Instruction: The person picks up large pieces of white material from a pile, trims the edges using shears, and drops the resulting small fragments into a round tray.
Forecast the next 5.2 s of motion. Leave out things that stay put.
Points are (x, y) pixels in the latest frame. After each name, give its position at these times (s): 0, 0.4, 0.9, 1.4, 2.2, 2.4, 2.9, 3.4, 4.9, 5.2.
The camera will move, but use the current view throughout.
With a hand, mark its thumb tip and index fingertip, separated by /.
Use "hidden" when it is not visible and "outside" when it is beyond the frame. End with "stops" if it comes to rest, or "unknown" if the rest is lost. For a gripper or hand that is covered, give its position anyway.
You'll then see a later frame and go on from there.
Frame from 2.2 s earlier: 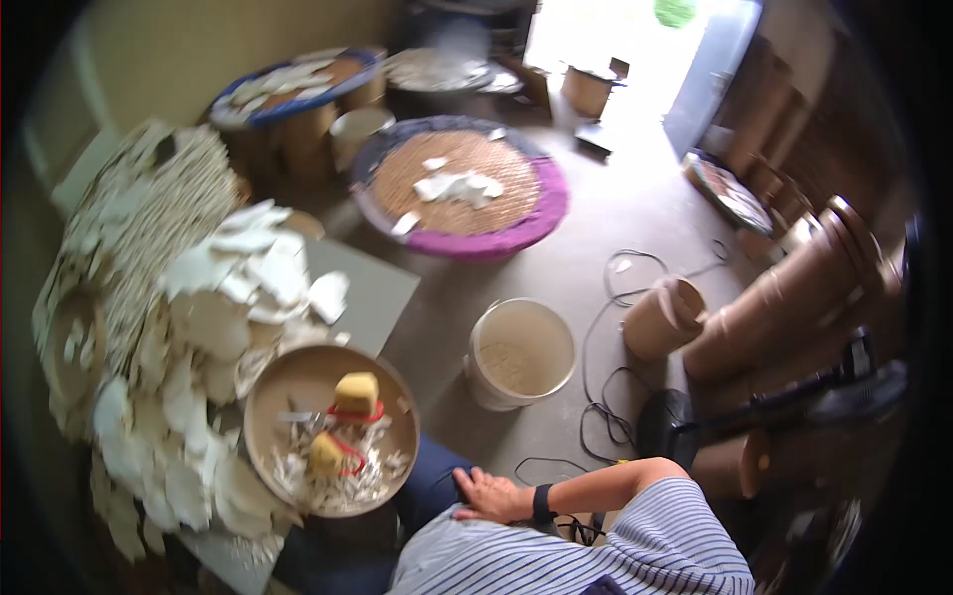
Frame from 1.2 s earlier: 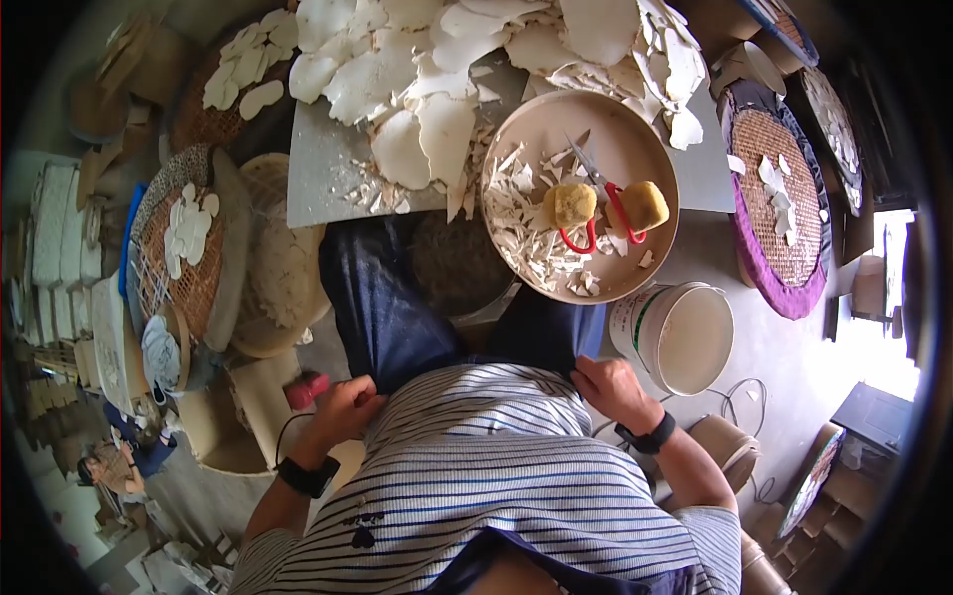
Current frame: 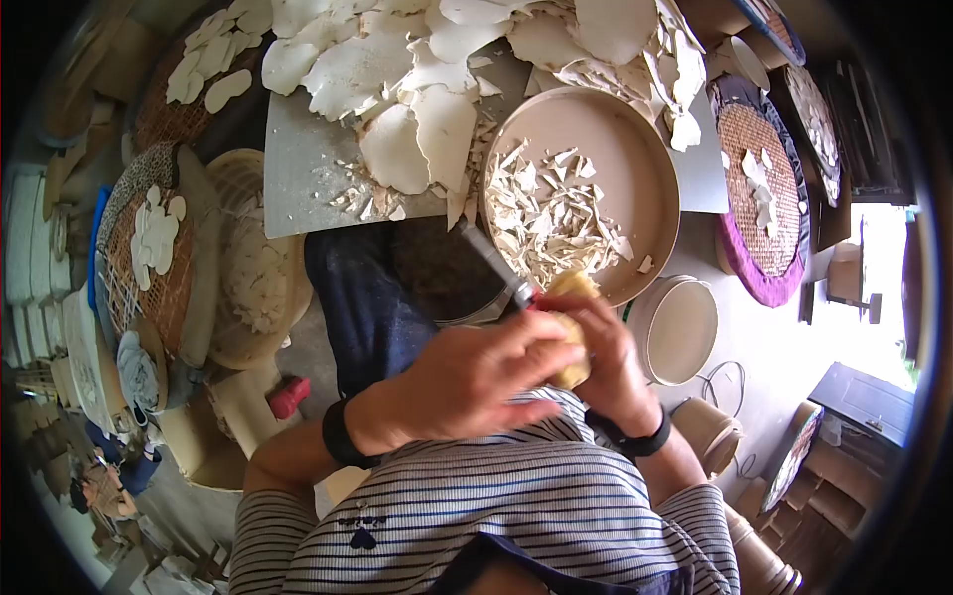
red shears with yellow padded handles: (527, 296) (509, 362) (566, 360) (580, 340) (492, 317) (493, 317) (519, 329) (494, 356) (499, 283) (495, 289)
white slice with brown edge: (392, 149) (392, 149) (392, 149) (392, 149) (392, 149) (392, 149) (392, 149) (389, 142) (428, 270) (411, 223)
small white chip: hidden hidden hidden (522, 209) (474, 248) (476, 249) (487, 227) hidden hidden hidden
left hand: (559, 409)/(581, 350) (554, 431)/(558, 422) (512, 243)/(517, 241) (514, 217)/(514, 209) (469, 248)/(460, 235) (471, 251)/(464, 238) (486, 230)/(478, 214) (405, 173)/(362, 150) (385, 271)/(411, 263) (384, 264)/(386, 246)
right hand: (543, 359)/(549, 314) (528, 386)/(523, 361) (578, 409)/(557, 367) (614, 351)/(579, 339) (482, 355)/(486, 335) (486, 354)/(494, 338) (510, 347)/(502, 327) (496, 375)/(494, 357) (502, 314)/(489, 281) (487, 342)/(485, 292)

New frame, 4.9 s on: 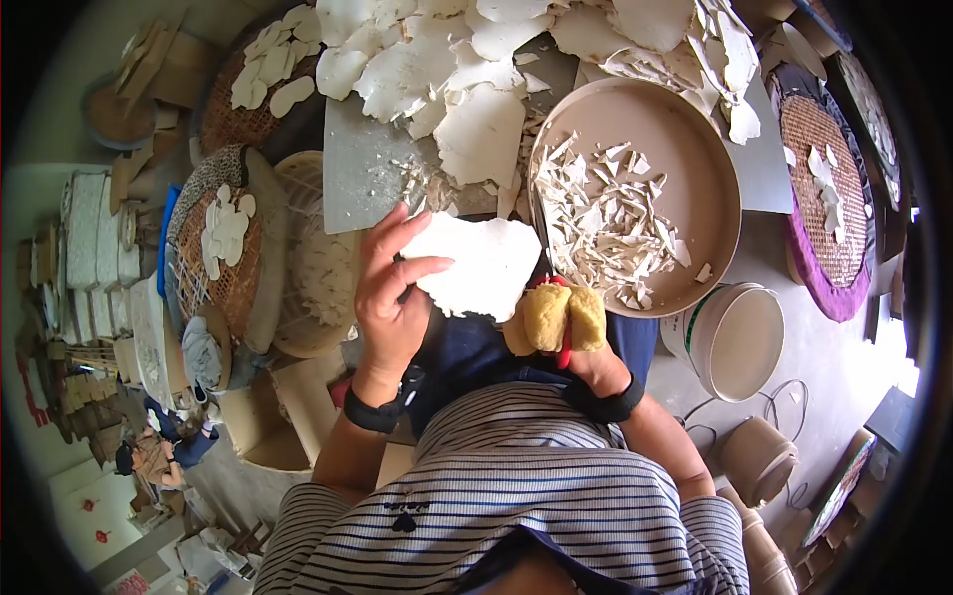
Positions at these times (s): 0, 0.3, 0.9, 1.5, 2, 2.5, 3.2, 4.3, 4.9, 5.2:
red shears with yellow padded handles: (552, 283) (546, 288) (527, 307) (532, 309) (505, 274) (480, 241) (486, 244) (511, 284) (513, 272) (509, 283)
white slice with brown edge: (472, 265) (458, 218) (466, 233) (469, 229) (414, 168) (408, 149) (415, 204) (445, 231) (456, 234) (444, 225)
left hand: (424, 264)/(445, 256) (424, 257)/(425, 239) (459, 261)/(423, 210) (455, 247)/(446, 204) (403, 173)/(410, 170) (400, 150)/(407, 150) (408, 229)/(408, 207) (439, 243)/(419, 212) (454, 246)/(438, 199) (443, 234)/(403, 199)
right hand: (547, 312)/(537, 279) (529, 340)/(531, 290) (514, 359)/(525, 331) (519, 379)/(517, 304) (510, 318)/(486, 288) (486, 296)/(469, 239) (470, 286)/(466, 258) (502, 314)/(497, 301) (504, 317)/(497, 286) (496, 322)/(495, 304)

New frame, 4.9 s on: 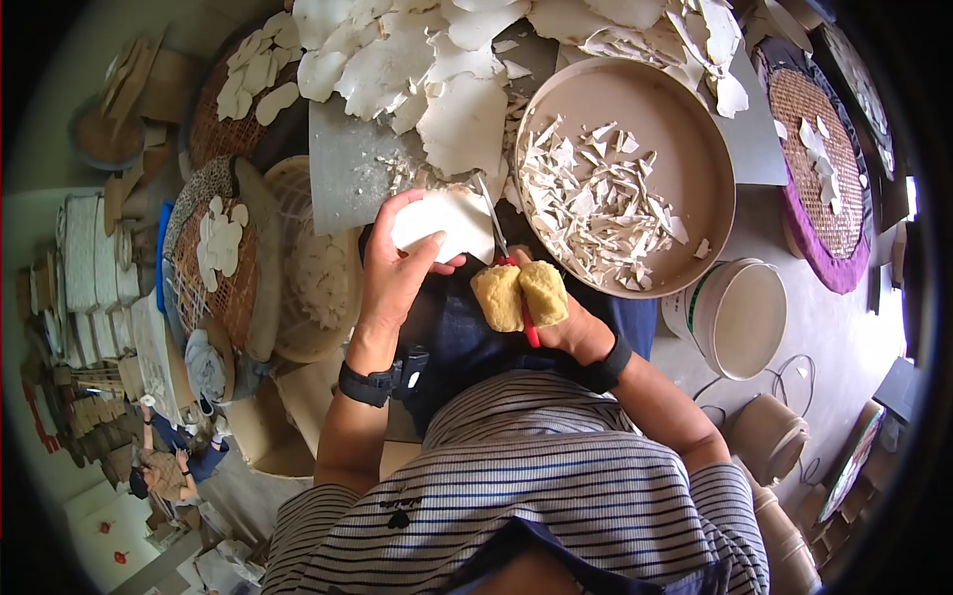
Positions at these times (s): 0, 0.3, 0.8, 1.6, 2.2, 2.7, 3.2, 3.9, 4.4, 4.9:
red shears with yellow padded handles: (506, 260) (503, 272) (509, 271) (515, 265) (521, 270) (519, 304) (543, 302) (534, 303) (544, 304) (549, 281)
white slice with brown edge: (444, 225) (432, 217) (445, 225) (467, 245) (435, 218) (503, 275) hidden hidden hidden hidden
long pointed white shard: (494, 188) (494, 188) (494, 188) (494, 188) (494, 188) (494, 188) (494, 188) (494, 188) (504, 195) (468, 203)
left hand: (442, 237)/(424, 191) (432, 226)/(389, 194) (445, 231)/(422, 186) (464, 252)/(457, 189) (421, 222)/(399, 195) (503, 270)/(544, 230) (515, 88)/(522, 80) (452, 190)/(453, 181) (497, 204)/(495, 183) (450, 211)/(456, 201)
right hand: (500, 307)/(491, 276) (492, 312)/(490, 294) (494, 315)/(488, 291) (508, 303)/(496, 278) (507, 312)/(504, 282) (522, 347)/(520, 325) (540, 350)/(536, 319) (529, 335)/(527, 323) (538, 314)/(525, 306) (543, 315)/(535, 290)

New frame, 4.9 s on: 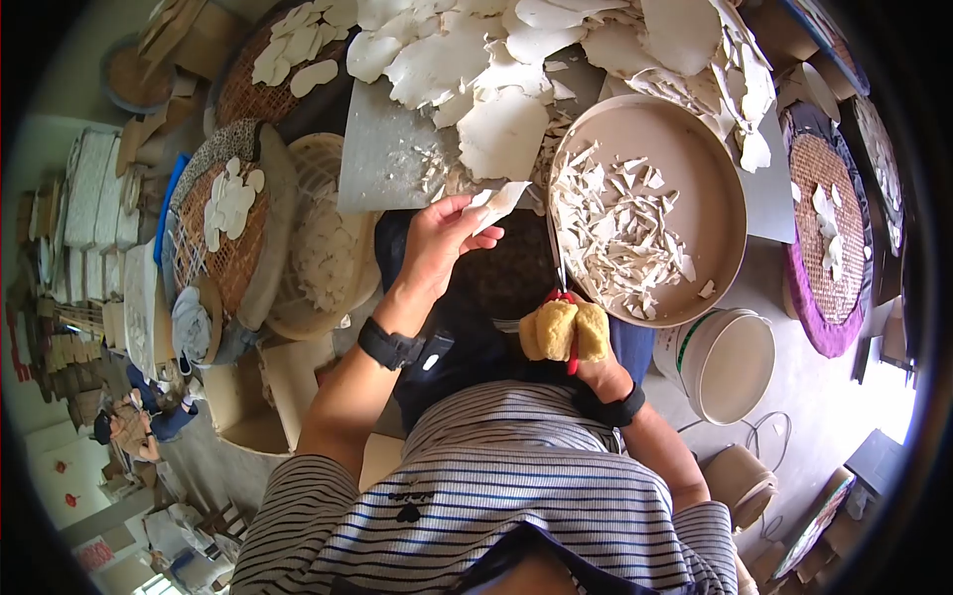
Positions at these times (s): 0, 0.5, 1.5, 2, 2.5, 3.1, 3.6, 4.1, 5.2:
red shears with yellow padded handles: (563, 295) (524, 301) (557, 309) (562, 304) (563, 301) (554, 300) (555, 303) (555, 306) (572, 288)
large broad white slice: (502, 134) (502, 134) (502, 134) (512, 136) (489, 154) (440, 94) stops
long pointed white shard: (497, 207) (384, 288) hidden hidden hidden hidden hidden hidden hidden
thin white strip: hidden hidden hidden hidden hidden (544, 135) (512, 136) hidden hidden
small triangular white fragment: hidden hidden hidden hidden hidden hidden hidden (541, 121) (537, 204)
left hand: (482, 211)/(488, 202) (367, 304)/(371, 292) (452, 186)/(444, 154) (489, 147)/(459, 129) (464, 155)/(469, 151) (536, 139)/(534, 128) (492, 144)/(498, 137) (539, 119)/(536, 111) (531, 199)/(538, 189)
right hand: (552, 326)/(548, 301) (525, 339)/(520, 301) (548, 353)/(547, 327) (552, 351)/(555, 319) (554, 341)/(557, 310) (548, 335)/(550, 307) (549, 334)/(549, 311) (547, 337)/(549, 311) (558, 323)/(560, 295)

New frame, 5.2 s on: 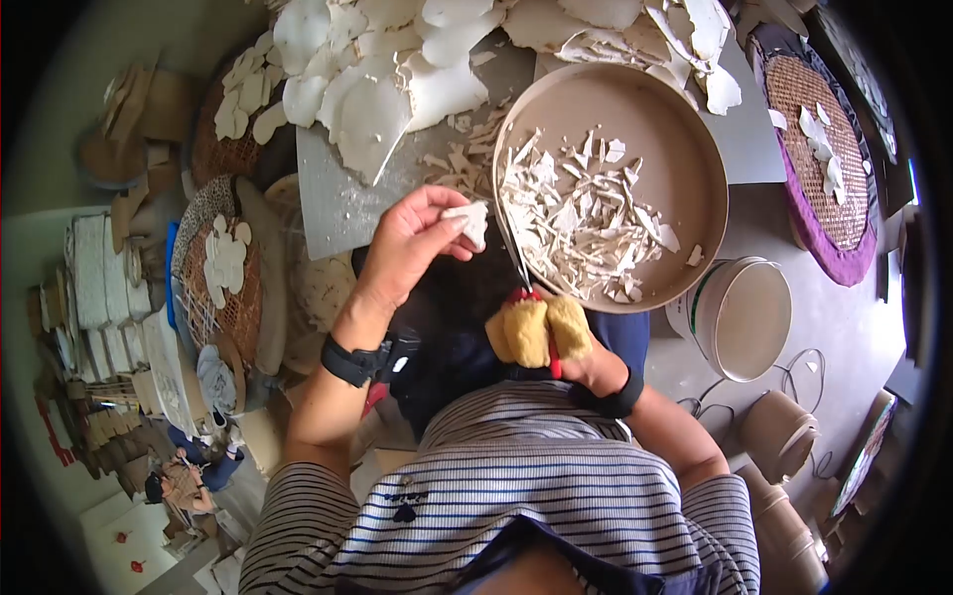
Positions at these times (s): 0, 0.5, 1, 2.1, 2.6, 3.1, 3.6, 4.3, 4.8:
red shears with yellow padded handles: (529, 295) (504, 290) (500, 285) (484, 317) (508, 290) (497, 286) (518, 318) (497, 324) (584, 293)
small triangular white fragment: (469, 222) (452, 244) (450, 242) hidden hidden hidden hidden hidden hidden
small oblong white fragment: hidden hidden hidden hidden (449, 177) (443, 223) hidden hidden hidden
left hand: (459, 219)/(468, 205) (448, 250)/(446, 235) (447, 245)/(432, 226) (413, 176)/(413, 162) (424, 178)/(423, 179) (435, 222)/(433, 218) (493, 84)/(504, 66) (378, 123)/(330, 105) (363, 134)/(343, 128)
right hand: (520, 334)/(520, 304) (496, 338)/(488, 299) (488, 330)/(490, 308) (477, 350)/(487, 333) (497, 329)/(496, 313) (491, 317)/(483, 295) (502, 333)/(491, 320) (493, 351)/(493, 341) (555, 321)/(551, 305)

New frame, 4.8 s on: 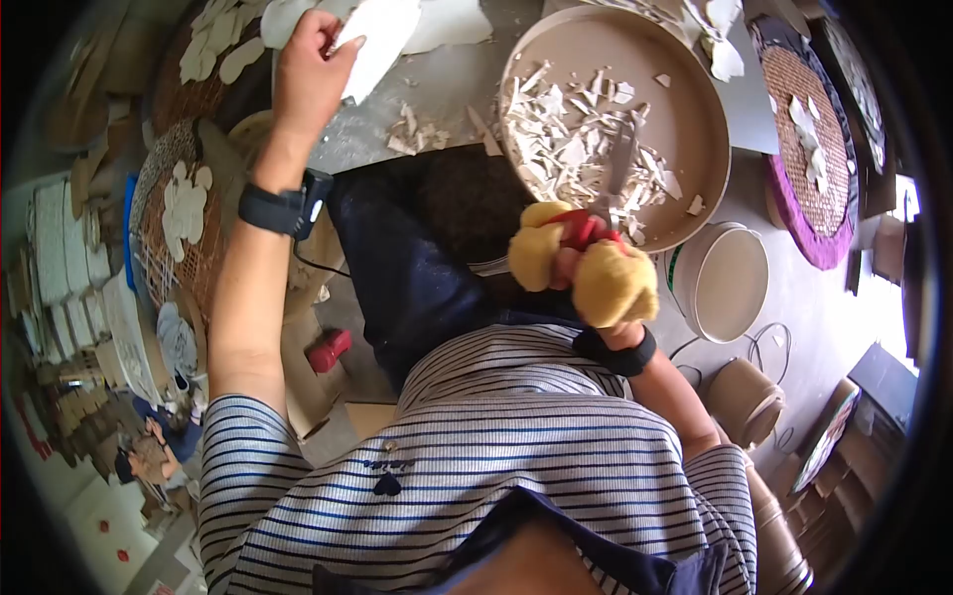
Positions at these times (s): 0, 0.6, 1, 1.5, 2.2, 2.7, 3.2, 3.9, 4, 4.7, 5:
red shears with yellow padded handles: (599, 226) (535, 210) (486, 205) (493, 219) (497, 228) (509, 222) (517, 219) (502, 205) (509, 206) (541, 231) (532, 231)
large broad white slice: (375, 40) (393, 172) (409, 190) (401, 186) (414, 201) (405, 189) (393, 160) (404, 154) (410, 153) (430, 174) (439, 184)
left hand: (361, 41)/(339, 35) (362, 185)/(349, 154) (382, 204)/(362, 174) (385, 177)/(360, 132) (401, 189)/(391, 139) (377, 174)/(393, 148) (344, 199)/(347, 169) (378, 174)/(334, 140) (392, 171)/(345, 133) unknown
right hand: (567, 254)/(562, 237) (542, 248)/(521, 219) (469, 253)/(463, 228) (481, 257)/(470, 236) (482, 270)/(479, 245) (504, 269)/(495, 229) (501, 279)/(493, 237) (488, 254)/(479, 224) (494, 252)/(488, 229) (546, 231)/(531, 235) (512, 273)/(502, 249)

